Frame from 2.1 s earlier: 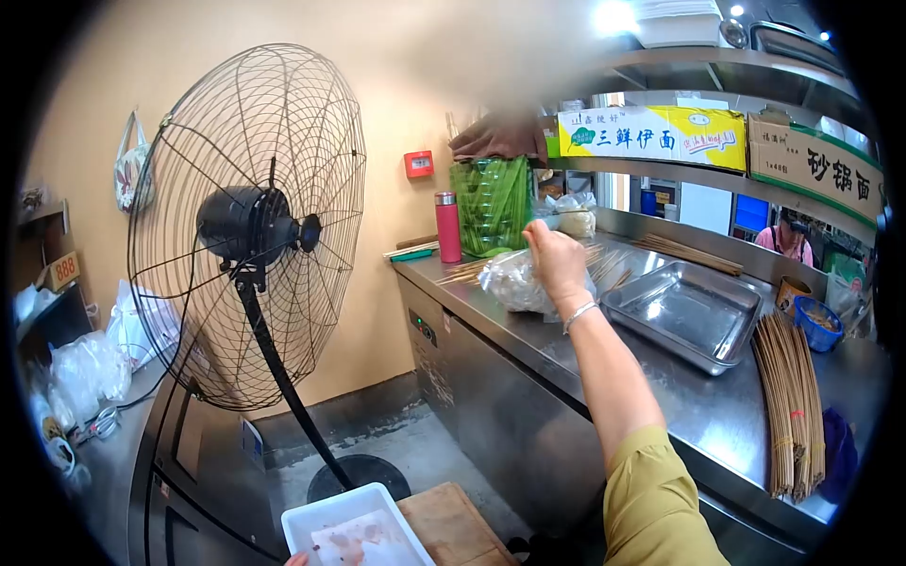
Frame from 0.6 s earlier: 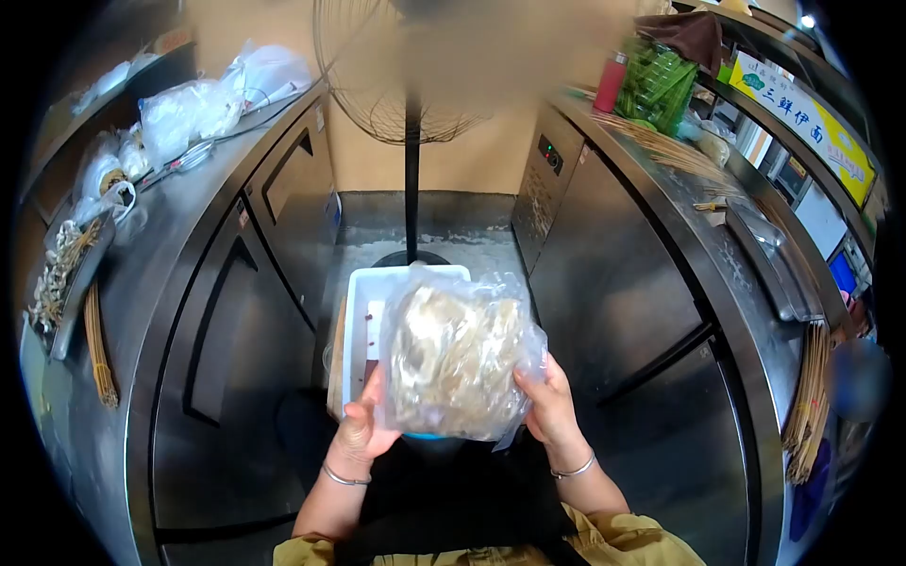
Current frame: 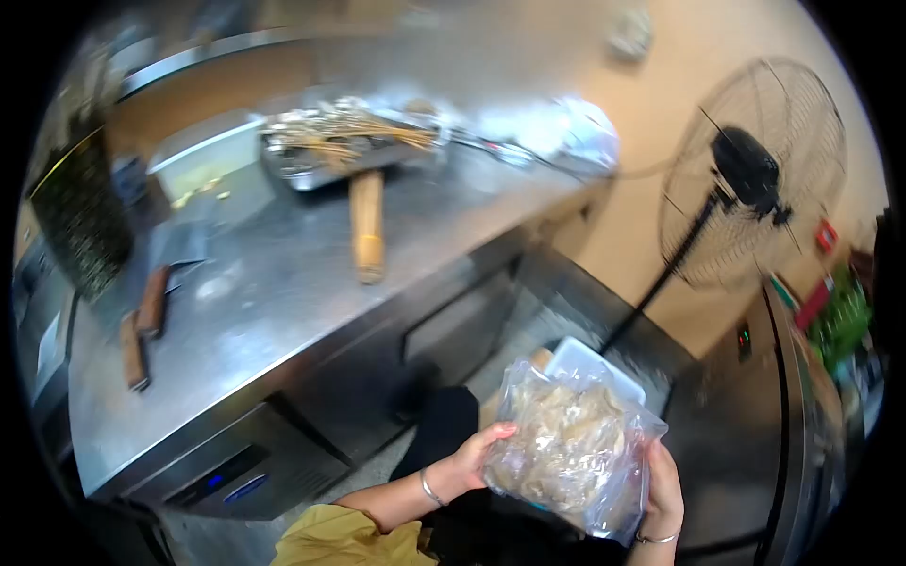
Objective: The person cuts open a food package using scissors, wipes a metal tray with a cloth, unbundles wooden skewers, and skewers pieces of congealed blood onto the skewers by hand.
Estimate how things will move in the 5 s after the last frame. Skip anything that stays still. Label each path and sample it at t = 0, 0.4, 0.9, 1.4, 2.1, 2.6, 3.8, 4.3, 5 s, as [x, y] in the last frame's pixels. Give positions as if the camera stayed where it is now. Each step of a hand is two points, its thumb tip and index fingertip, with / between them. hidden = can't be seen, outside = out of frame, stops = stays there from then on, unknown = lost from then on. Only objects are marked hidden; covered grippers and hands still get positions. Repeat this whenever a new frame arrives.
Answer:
clear plastic food bag: [573, 450] [433, 453] [418, 476] [524, 455] [521, 364] hidden [613, 396] [672, 440] [657, 453]
pale block of frozen food: [563, 446] [414, 451] [397, 473] [498, 449] [504, 360] hidden [601, 392] [665, 438] [652, 449]
scissors with grey and red handles: [495, 149] [495, 149] [495, 149] [495, 149] [495, 149] [498, 151] [625, 530] [640, 544] [650, 530]
left hand: [507, 427]/[536, 428] [366, 437]/[406, 434] [363, 432]/[400, 429] [458, 424]/[493, 428] [471, 347]/[502, 347] unknown
right hand: [653, 434]/[625, 433] [459, 390]/[448, 361] [292, 451]/[272, 408] [593, 492]/[577, 474] [562, 224]/[562, 214] [509, 159]/[517, 162] [604, 529]/[621, 517] [630, 549]/[624, 544] [644, 531]/[635, 537]

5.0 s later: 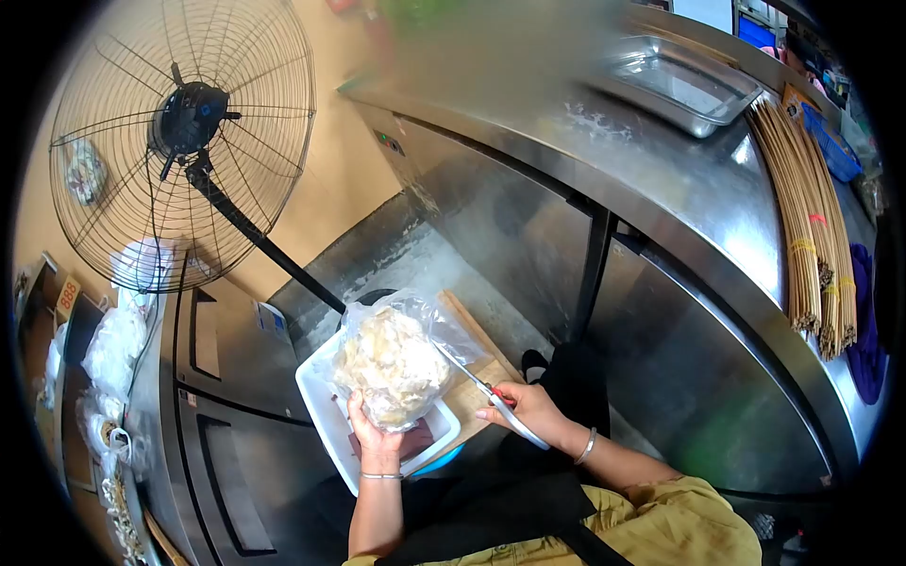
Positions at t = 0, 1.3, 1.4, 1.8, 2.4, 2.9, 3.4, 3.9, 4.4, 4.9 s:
clear plastic food bag: [399, 357] [385, 357] [387, 359] [384, 358] [388, 366] [385, 364] [402, 372] [403, 382] [378, 359] [389, 377]
pale block of frozen food: [389, 365] [380, 368] [380, 369] [380, 367] [384, 376] [382, 372] [396, 382] [396, 388] [362, 380] [373, 397]
scissors with grey and red handles: [491, 393] [483, 384] [485, 390] [483, 386] [475, 384] [484, 389] [479, 375] [502, 365] [480, 381] [474, 393]
left hand: [354, 390]/[370, 367] [350, 391]/[364, 368] [349, 392]/[364, 369] [348, 392]/[364, 369] [353, 398]/[366, 374] [347, 395]/[363, 372] [365, 403]/[377, 380] [353, 402]/[373, 381] [324, 402]/[346, 378] [331, 417]/[355, 393]
right hand: [479, 414]/[496, 408] [469, 400]/[477, 400] [470, 407]/[480, 404] [473, 407]/[484, 404] [462, 399]/[475, 395] [470, 405]/[481, 405] [462, 388]/[473, 389] [495, 395]/[513, 375] [477, 391]/[487, 376] [485, 371]/[497, 347]

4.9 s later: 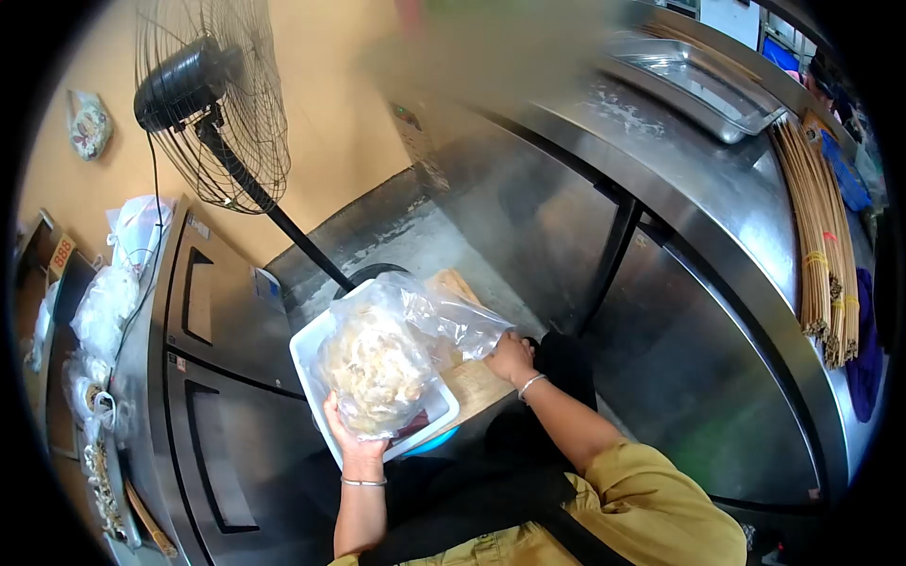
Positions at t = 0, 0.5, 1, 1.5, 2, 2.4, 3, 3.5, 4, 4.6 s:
clear plastic food bag: [394, 351] [389, 349] [406, 385] [401, 364] [419, 302] [445, 267] [454, 254] [366, 216] [359, 294] [361, 317]
pale block of frozen food: [375, 371] [374, 369] [399, 397] [398, 378] [418, 309] [436, 284] [470, 279] [483, 273] [480, 243] [566, 14]
left hand: [330, 389]/[357, 365] [327, 389]/[354, 366] [347, 419]/[371, 386] [347, 397]/[371, 369] [347, 291]/[385, 285] [415, 214]/[414, 224] [405, 202]/[411, 211] [334, 237]/[341, 237] [334, 331]/[344, 331] [321, 352]/[330, 348]
right hand: [488, 353]/[501, 329] [453, 353]/[444, 334] [502, 228]/[497, 248] [470, 261]/[463, 253] [451, 301]/[433, 295] [474, 267]/[454, 268] [517, 257]/[497, 255] [523, 252]/[505, 250] [521, 238]/[497, 232] outside

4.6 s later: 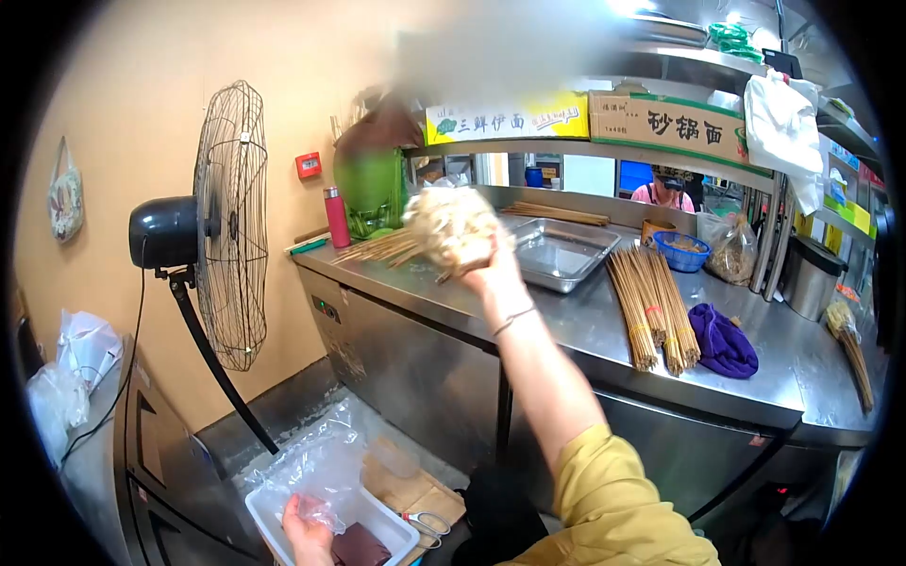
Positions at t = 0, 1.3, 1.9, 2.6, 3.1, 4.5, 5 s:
clear plastic food bag: [323, 467] [333, 464] [325, 433] [325, 456] [628, 503] hidden hidden
pale block of frozen food: [453, 228] [536, 245] [536, 245] [536, 245] [536, 245] [536, 245] [528, 249]
rectangular metal tray: [555, 252] [544, 252] [514, 265] [514, 265] [514, 265] [514, 265] [501, 269]
left hand: [291, 496]/[299, 493] [313, 493]/[319, 487] [301, 460]/[303, 457] [317, 506]/[323, 498] [326, 523]/[335, 514] [349, 543]/[355, 535] [366, 501]/[374, 493]
right hand: [497, 221]/[471, 217] [500, 281]/[511, 274] [441, 293]/[445, 270] [358, 445]/[347, 423] [660, 488]/[646, 476] [471, 323]/[472, 296] [503, 298]/[501, 299]

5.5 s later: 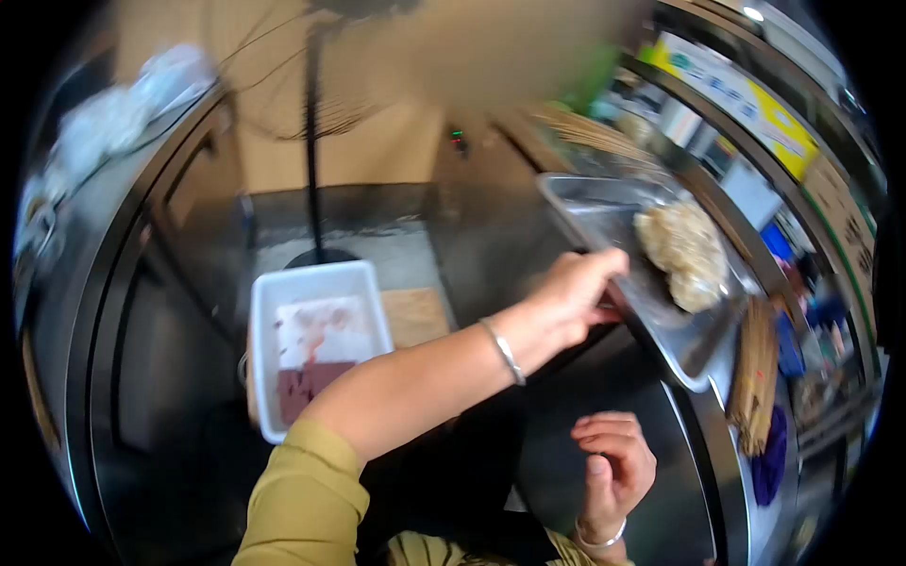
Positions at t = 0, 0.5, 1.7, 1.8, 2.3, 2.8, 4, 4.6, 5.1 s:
pale block of frozen food: [682, 252] [529, 286] [322, 333] [323, 333] [326, 328] [323, 323] [698, 241] stops
rectangular metal tray: [648, 276] [451, 350] [316, 360] [319, 359] [326, 357] [326, 357] [334, 350] [337, 356] [334, 357]
purple cloth: [770, 456] [770, 456] [770, 456] [770, 456] [770, 456] [770, 456] [770, 456] [738, 344] [281, 288]
left hand: [623, 263]/[624, 269] [335, 386]/[361, 356] [313, 442]/[331, 454] [318, 440]/[338, 454] [281, 367]/[283, 357] [298, 339]/[298, 322] [256, 365]/[250, 356] [254, 352]/[252, 330] [255, 355]/[251, 326]
right hand: [598, 435]/[591, 426] [599, 398]/[576, 372] [377, 354]/[389, 339] [378, 350]/[391, 335] [353, 337]/[377, 313] [340, 320]/[339, 312] [773, 438]/[783, 432] [783, 310]/[797, 272] [294, 246]/[296, 243]

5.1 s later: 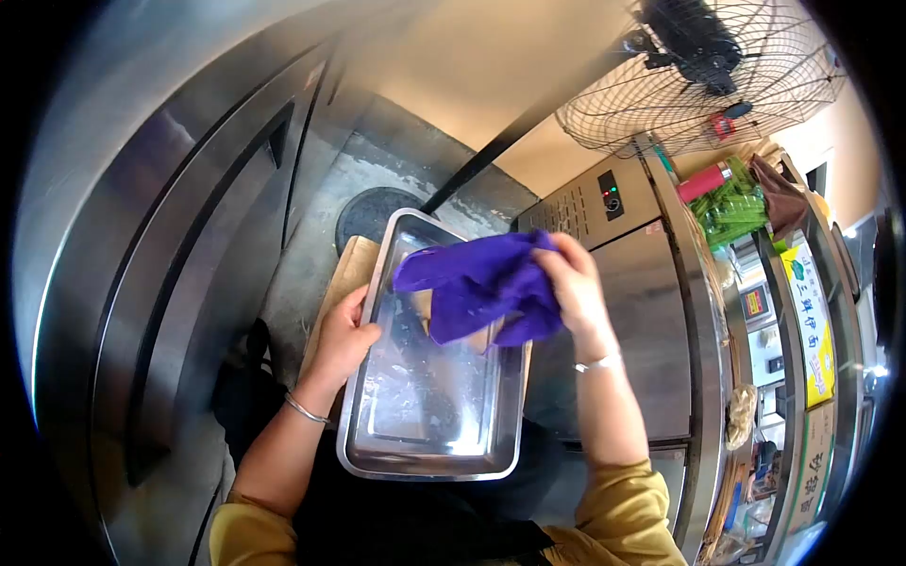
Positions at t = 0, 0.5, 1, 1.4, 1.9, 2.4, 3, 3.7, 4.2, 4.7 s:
rectangular metal tray: [436, 354] [434, 349] [430, 349] [428, 349] [430, 350] [430, 350] [430, 351] [588, 364] [651, 400] [651, 425]
purple cloth: [484, 287] [436, 389] [486, 297] [458, 440] [393, 429] [427, 403] [451, 349] [560, 493] [563, 488] [548, 514]
left hand: [376, 330]/[384, 287] [377, 329]/[387, 287] [374, 332]/[386, 292] [376, 331]/[383, 289] [375, 327]/[380, 285] [377, 329]/[386, 287] [375, 331]/[382, 287] [602, 420]/[655, 350] [666, 487]/[721, 443] [663, 497]/[710, 459]
right hand: [534, 255]/[532, 250] [422, 409]/[403, 379] [461, 325]/[466, 288] [452, 435]/[439, 398] [388, 450]/[360, 416] [434, 420]/[407, 392] [454, 356]/[443, 318] [542, 511]/[536, 489] [562, 506]/[574, 491] [558, 527]/[558, 513]

